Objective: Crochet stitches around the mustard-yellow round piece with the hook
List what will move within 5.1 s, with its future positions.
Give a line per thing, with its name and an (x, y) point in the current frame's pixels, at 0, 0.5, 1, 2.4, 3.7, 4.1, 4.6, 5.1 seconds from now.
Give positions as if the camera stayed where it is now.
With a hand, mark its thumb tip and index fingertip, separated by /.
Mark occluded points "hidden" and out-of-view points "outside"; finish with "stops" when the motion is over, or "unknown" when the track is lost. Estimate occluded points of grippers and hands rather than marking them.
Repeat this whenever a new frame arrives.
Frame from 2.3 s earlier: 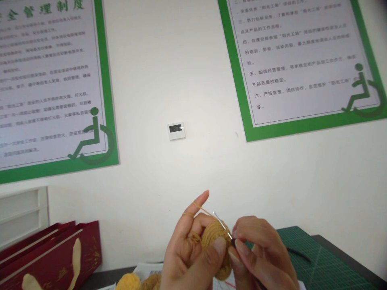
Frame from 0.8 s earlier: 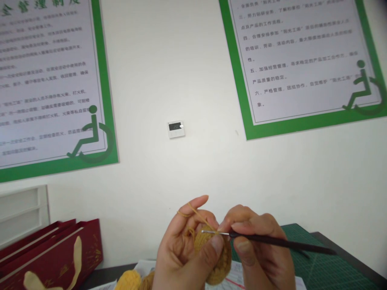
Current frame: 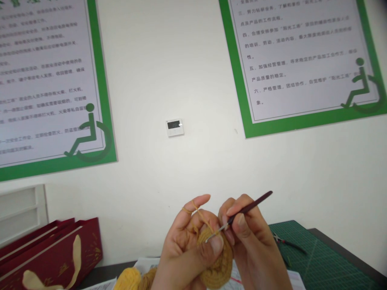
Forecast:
mustard-yellow round crochet piece: (216, 258) (221, 268) (214, 274) (190, 253) (203, 226) stops
crochet hook with dark red handle: (239, 215) (245, 211) (239, 219) (214, 221) (227, 198) (229, 196) (226, 196) (220, 226)
left hand: (224, 239)/(208, 197) (230, 252)/(215, 195) (227, 265)/(224, 225) (200, 239)/(196, 215) (201, 213)/(197, 199) (202, 216)/(192, 198) (198, 211)/(193, 198) (203, 215)/(187, 190)
right hand: (239, 214)/(232, 221) (246, 206)/(240, 218) (237, 203)/(241, 226) (203, 219)/(207, 229) (216, 196)/(216, 203) (219, 197)/(217, 202) (219, 197)/(216, 202) (212, 219)/(207, 220)

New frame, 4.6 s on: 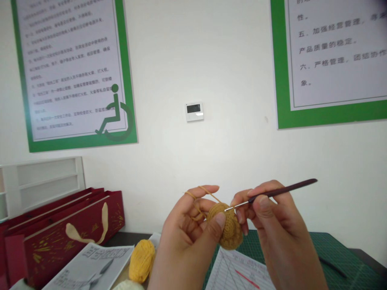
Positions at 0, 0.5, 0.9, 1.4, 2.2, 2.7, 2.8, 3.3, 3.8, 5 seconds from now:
mustard-yellow round crochet piece: (225, 226) (229, 228) (237, 240) (236, 249) (237, 256) (230, 240) (235, 247) (232, 257) (229, 244) (225, 244)
crochet hook with dark red handle: (270, 194) (263, 236) (292, 236) (300, 210) (332, 232) (277, 249) (273, 251) (284, 207) (277, 208) (319, 217)
left hand: (227, 207)/(217, 188) (237, 215)/(210, 178) (245, 224)/(205, 171) (236, 229)/(222, 178) (240, 238)/(235, 186) (240, 222)/(223, 176) (243, 229)/(230, 181) (230, 236)/(232, 191) (240, 226)/(230, 185) (242, 227)/(229, 186)
right hand: (258, 194)/(252, 200) (246, 222)/(244, 224) (250, 222)/(250, 225) (282, 210)/(276, 214) (290, 222)/(287, 224) (245, 222)/(244, 228) (248, 226)/(246, 230) (288, 195)/(283, 224) (260, 200)/(260, 218) (290, 204)/(283, 228)

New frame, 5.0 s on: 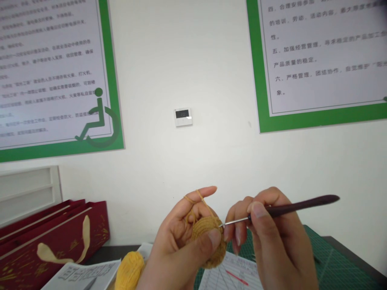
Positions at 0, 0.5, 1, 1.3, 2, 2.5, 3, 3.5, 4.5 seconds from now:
mustard-yellow round crochet piece: (209, 242) (209, 242) (212, 248) (214, 250) (219, 239) (216, 233) (214, 233) (210, 228) (211, 224)
crochet hook with dark red handle: (278, 210) (276, 210) (257, 205) (251, 210) (251, 201) (251, 198) (261, 198) (279, 221) (266, 247)
left hand: (222, 225)/(214, 190) (221, 226)/(208, 184) (226, 237)/(192, 173) (228, 237)/(184, 172) (222, 221)/(193, 178) (217, 215)/(193, 181) (212, 213)/(194, 185) (209, 212)/(191, 186) (203, 211)/(200, 189)
right hand: (259, 202)/(253, 222) (254, 200)/(251, 222) (243, 197)/(245, 223) (239, 201)/(242, 223) (239, 198)/(233, 205) (244, 198)/(236, 205) (247, 202)/(240, 205) (241, 217)/(238, 218) (245, 241)/(244, 233)

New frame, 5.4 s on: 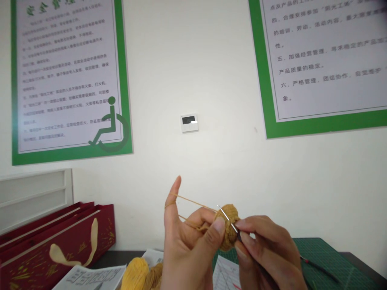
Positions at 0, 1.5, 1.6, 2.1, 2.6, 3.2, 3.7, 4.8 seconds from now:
mustard-yellow round crochet piece: (227, 226) (225, 244) (226, 245) (218, 251) (223, 261) (226, 271) (224, 258) (222, 251)
crochet hook with dark red handle: (249, 251) (279, 237) (279, 240) (251, 222) (258, 217) (263, 219) (241, 219) (244, 222)
left hand: (222, 216)/(179, 180) (230, 226)/(199, 184) (232, 227)/(197, 184) (230, 236)/(189, 177) (241, 254)/(191, 179) (249, 276)/(205, 182) (243, 251)/(209, 185) (242, 244)/(181, 175)
right hand: (240, 240)/(242, 239) (246, 226)/(244, 224) (247, 231)/(244, 230) (249, 222)/(239, 228) (261, 210)/(247, 225) (264, 209)/(254, 229) (238, 201)/(245, 237) (235, 204)/(236, 227)

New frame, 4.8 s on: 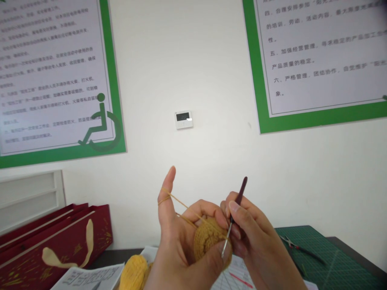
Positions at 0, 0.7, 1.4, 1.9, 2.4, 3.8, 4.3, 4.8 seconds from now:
mustard-yellow round crochet piece: (212, 244) (215, 226) (224, 236) (229, 238) (227, 229) (235, 251) stops
crochet hook with dark red handle: (234, 215) (241, 205) (230, 212) (234, 211) (241, 206) (274, 224) (255, 207) (292, 248)
left hand: (230, 236)/(172, 172) (233, 226)/(165, 170) (172, 201)/(179, 224) (186, 203)/(190, 219) (225, 222)/(202, 180) (230, 230)/(218, 187) (226, 227)/(213, 190) (236, 234)/(228, 194)
right hand: (226, 198)/(227, 220) (232, 205)/(225, 209) (233, 198)/(225, 214) (237, 196)/(229, 214) (243, 199)/(231, 212) (261, 224)/(256, 224) (254, 198)/(249, 214) (263, 237)/(258, 236)

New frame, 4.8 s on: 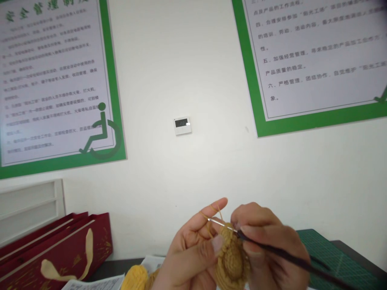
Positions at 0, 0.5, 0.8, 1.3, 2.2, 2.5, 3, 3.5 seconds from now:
mustard-yellow round crochet piece: (230, 258) (224, 251) (228, 249) (229, 261) (228, 253) (227, 252) (224, 252) (223, 254)
crochet hook with dark red handle: (278, 252) (255, 212) (248, 241) (259, 210) (252, 218) stops
left hand: (228, 240)/(223, 201) (220, 231)/(212, 199) (229, 235)/(220, 199) (224, 241)/(222, 211) (222, 232)/(194, 185) (224, 234)/(201, 189) (215, 229)/(199, 192) (214, 230)/(199, 194)
right hand: (253, 242)/(247, 241) (241, 206)/(244, 222) (244, 232)/(236, 243) (264, 199)/(258, 223) (235, 219)/(237, 222) (236, 220)/(236, 222) (233, 220)/(234, 222) (230, 224)/(232, 223)

